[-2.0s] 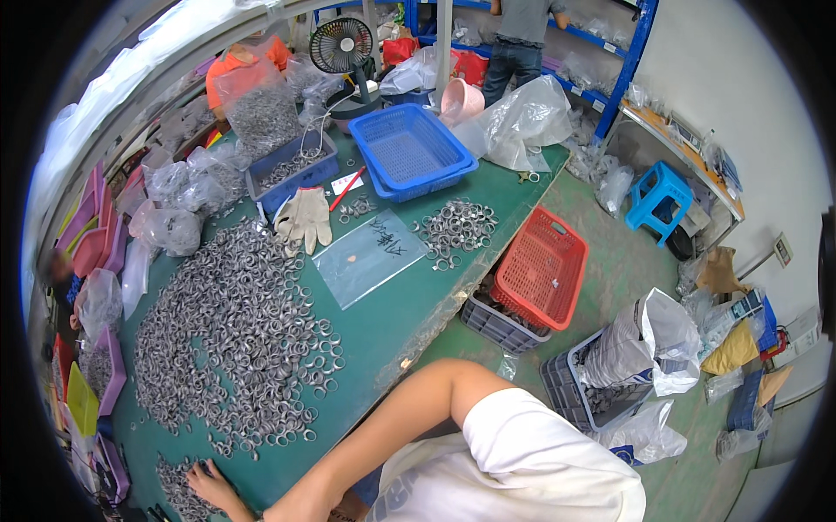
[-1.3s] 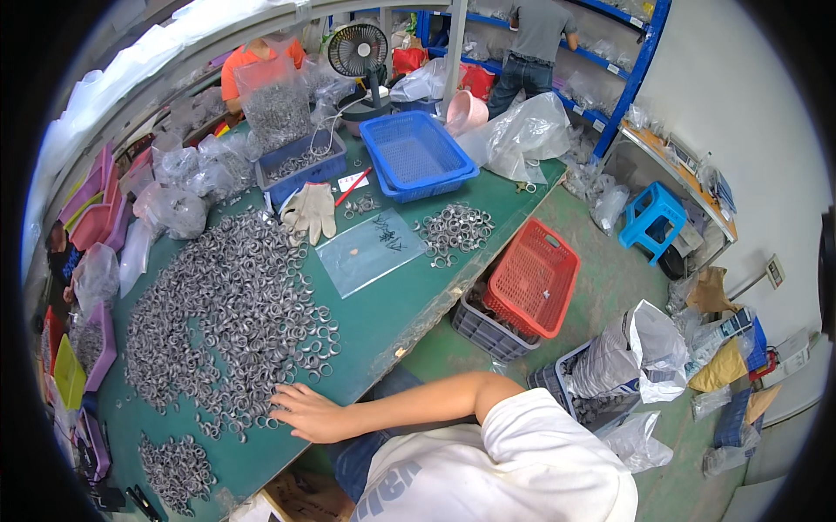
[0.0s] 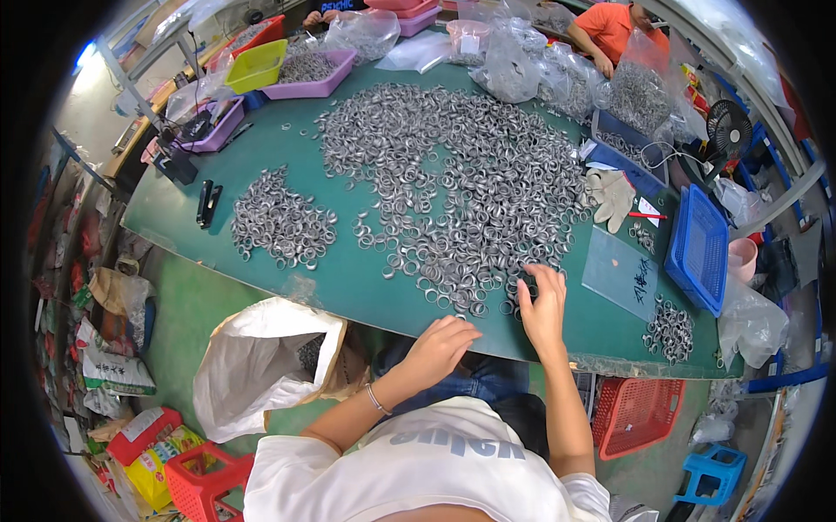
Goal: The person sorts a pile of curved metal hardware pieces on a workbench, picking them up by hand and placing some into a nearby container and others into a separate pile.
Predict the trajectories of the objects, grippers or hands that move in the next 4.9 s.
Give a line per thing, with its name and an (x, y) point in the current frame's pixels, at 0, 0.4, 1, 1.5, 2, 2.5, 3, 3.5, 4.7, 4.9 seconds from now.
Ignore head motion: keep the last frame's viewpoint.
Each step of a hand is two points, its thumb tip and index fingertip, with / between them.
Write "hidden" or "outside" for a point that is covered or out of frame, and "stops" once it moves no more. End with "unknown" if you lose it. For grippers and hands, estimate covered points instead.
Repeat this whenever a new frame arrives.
handful of metal rings: hidden hidden (475, 341) (474, 344) (481, 342) (479, 344) (478, 345) hidden (475, 357) (472, 358)
left hand: (468, 345)/(477, 334) (478, 331)/(481, 304) (479, 325)/(495, 328) (483, 329)/(494, 328) (485, 344)/(497, 328) (485, 328)/(497, 320) (481, 323)/(493, 318) (479, 328)/(490, 331) (480, 338)/(493, 334) (482, 337)/(494, 339)
right hand: (522, 282)/(528, 270) (514, 299)/(512, 301) (522, 275)/(529, 273) (520, 286)/(523, 281) (515, 278)/(519, 272) (490, 331)/(487, 320) (514, 288)/(517, 284) (408, 415)/(391, 404) (529, 292)/(526, 285) (530, 297)/(528, 290)

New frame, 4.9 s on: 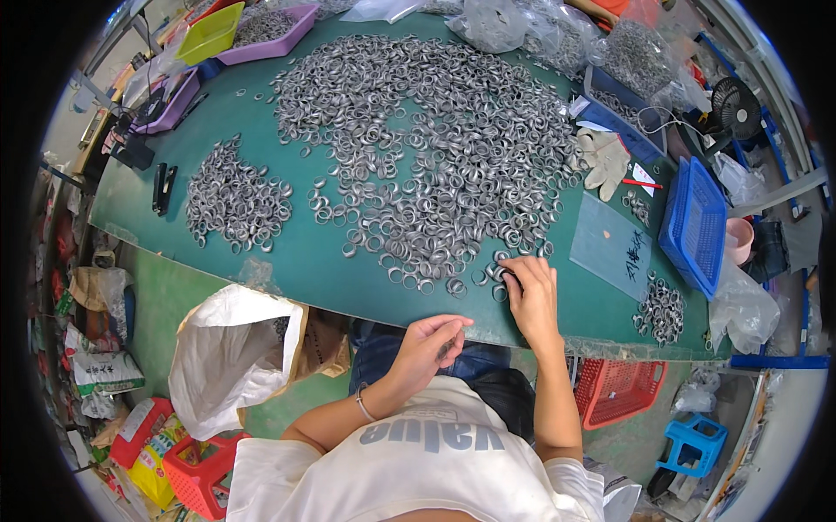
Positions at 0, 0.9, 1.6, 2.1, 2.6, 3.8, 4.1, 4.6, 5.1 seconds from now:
handful of metal rings: (447, 346) (452, 344) (446, 341) (446, 345) (442, 345) (445, 346) (425, 349) (415, 343) (420, 340)
left hand: (457, 323)/(470, 324) (459, 318)/(478, 316) (454, 322)/(471, 328) (455, 324)/(472, 325) (453, 324)/(468, 324) (456, 328)/(470, 326) (429, 335)/(447, 326) (421, 317)/(439, 317) (426, 313)/(440, 302)
right hand: (511, 275)/(509, 267) (518, 267)/(525, 264) (538, 279)/(513, 258) outside outside outside (411, 251)/(413, 225) (457, 253)/(457, 244) (457, 301)/(453, 299)

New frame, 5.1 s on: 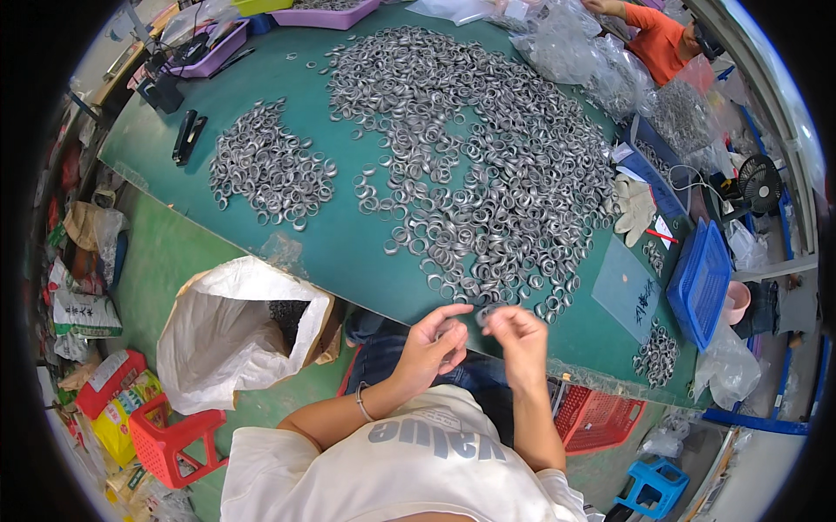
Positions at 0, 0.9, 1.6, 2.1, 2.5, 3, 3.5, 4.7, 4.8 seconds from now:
handful of metal rings: (448, 350) (446, 344) (439, 336) (439, 338) (450, 331) (449, 341) (447, 346) (452, 328) (455, 328)
right hand: (490, 317)/(486, 315) (542, 291)/(531, 299) (542, 253)/(547, 236) (502, 277)/(504, 271) (478, 325)/(468, 331) (522, 259)/(524, 253) (493, 285)/(498, 281) (477, 317)/(473, 315) (486, 309)/(485, 303)

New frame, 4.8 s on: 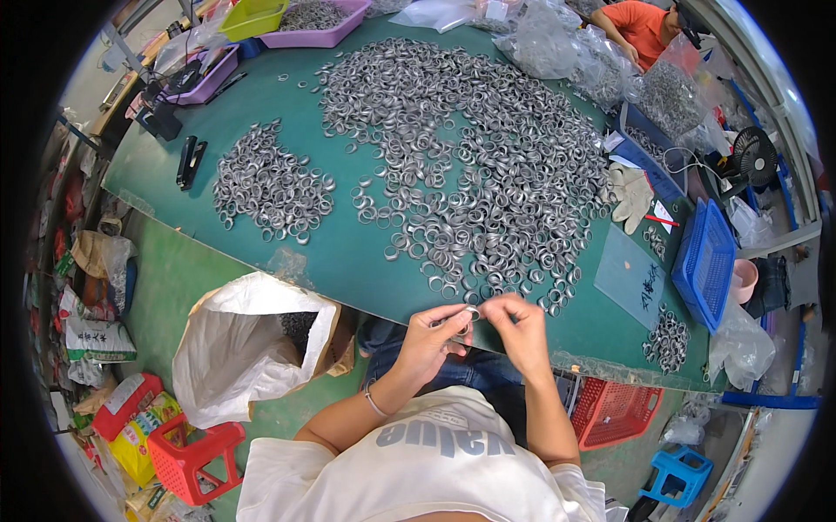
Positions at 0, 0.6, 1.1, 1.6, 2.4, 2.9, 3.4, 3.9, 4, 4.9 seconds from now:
handful of metal rings: (458, 328) (316, 228) hidden hidden hidden hidden hidden hidden hidden hidden
handful of metal rings: hidden hidden hidden hidden (461, 336) (454, 327) (447, 318) (437, 326) (438, 326) (437, 318)
left hand: (465, 316)/(472, 307) (341, 214)/(339, 209) (291, 180)/(280, 172) (282, 183)/(276, 171) (461, 335)/(477, 321) (454, 310)/(464, 305) (449, 317)/(461, 301) (443, 303)/(457, 299) (443, 306)/(459, 303) (447, 303)/(462, 291)
right hand: (487, 306)/(486, 300) (508, 263)/(512, 258) (515, 259)/(519, 257) (513, 283)/(510, 280) (485, 270)/(493, 262) (475, 312)/(472, 306) (485, 264)/(489, 259) (470, 283)/(468, 273) (474, 257)/(476, 243) (462, 312)/(464, 303)

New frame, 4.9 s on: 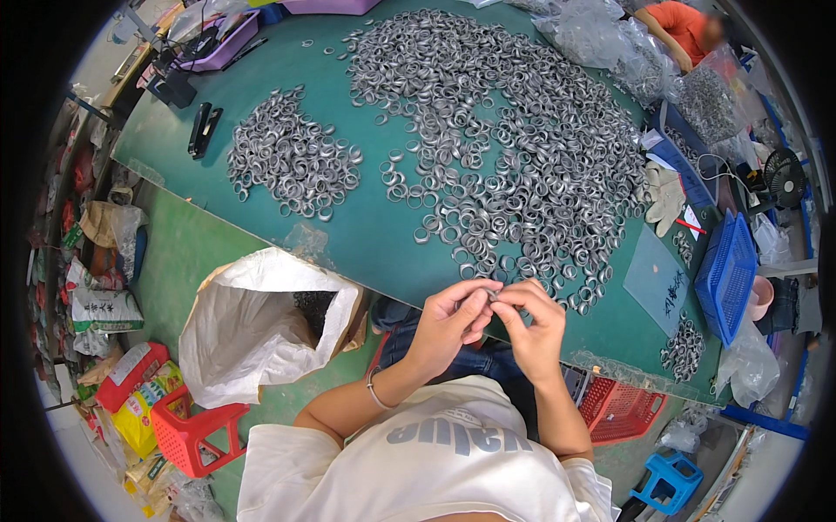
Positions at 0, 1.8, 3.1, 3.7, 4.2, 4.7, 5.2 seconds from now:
curved metal ring: hidden hidden (491, 262) (685, 247) hidden hidden hidden
left hand: (481, 295)/(496, 283) (476, 299)/(487, 284) (481, 310)/(492, 278) (488, 312)/(498, 288) (492, 310)/(500, 298) (507, 314)/(517, 305) (505, 310)/(512, 286)
right hand: (495, 306)/(498, 297) (510, 235)/(510, 233) (493, 269)/(492, 258) (684, 246)/(684, 249) (576, 229)/(577, 217) (570, 238)/(568, 228) (555, 263)/(548, 256)

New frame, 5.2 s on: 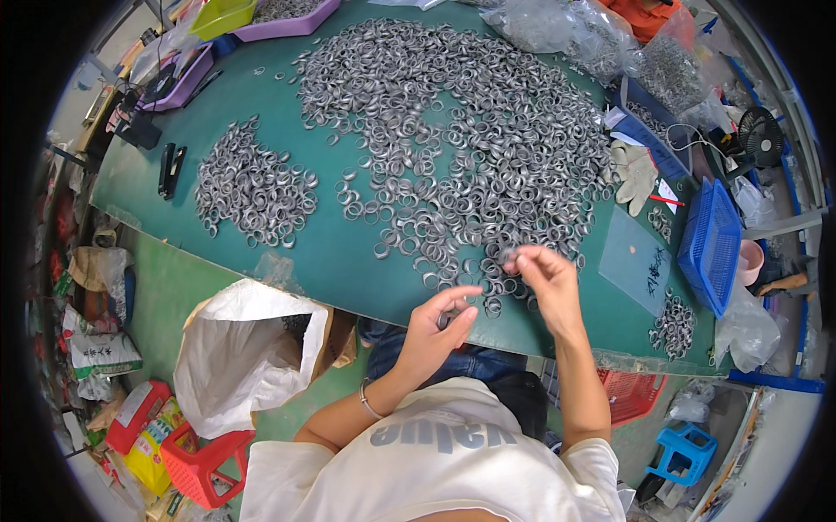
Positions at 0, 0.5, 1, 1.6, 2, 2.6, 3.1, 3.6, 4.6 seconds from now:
handful of metal rings: (447, 317) (447, 314) (451, 318) (451, 322) (463, 324) (464, 330) (459, 326) (456, 316) (455, 327)
curved metal ring: (509, 257) (477, 306) hidden hidden hidden hidden hidden hidden hidden
curved metal ring: hidden hidden hidden (521, 260) (489, 297) (482, 304) hidden hidden hidden
curved metal ring: hidden hidden hidden hidden hidden hidden (516, 231) (490, 291) (461, 301)
left hand: (473, 314)/(478, 289) (469, 307)/(480, 285) (477, 326)/(482, 290) (464, 307)/(480, 287) (473, 300)/(486, 291) (475, 306)/(494, 296) (459, 297)/(481, 300) (474, 296)/(492, 294) (463, 302)/(478, 296)
right hand: (521, 259)/(514, 254) (489, 315)/(485, 305) (517, 256)/(527, 229) (529, 264)/(520, 262) (499, 308)/(498, 300) (514, 304)/(517, 288) (518, 233)/(524, 232) (494, 304)/(493, 293) (523, 242)/(524, 231)

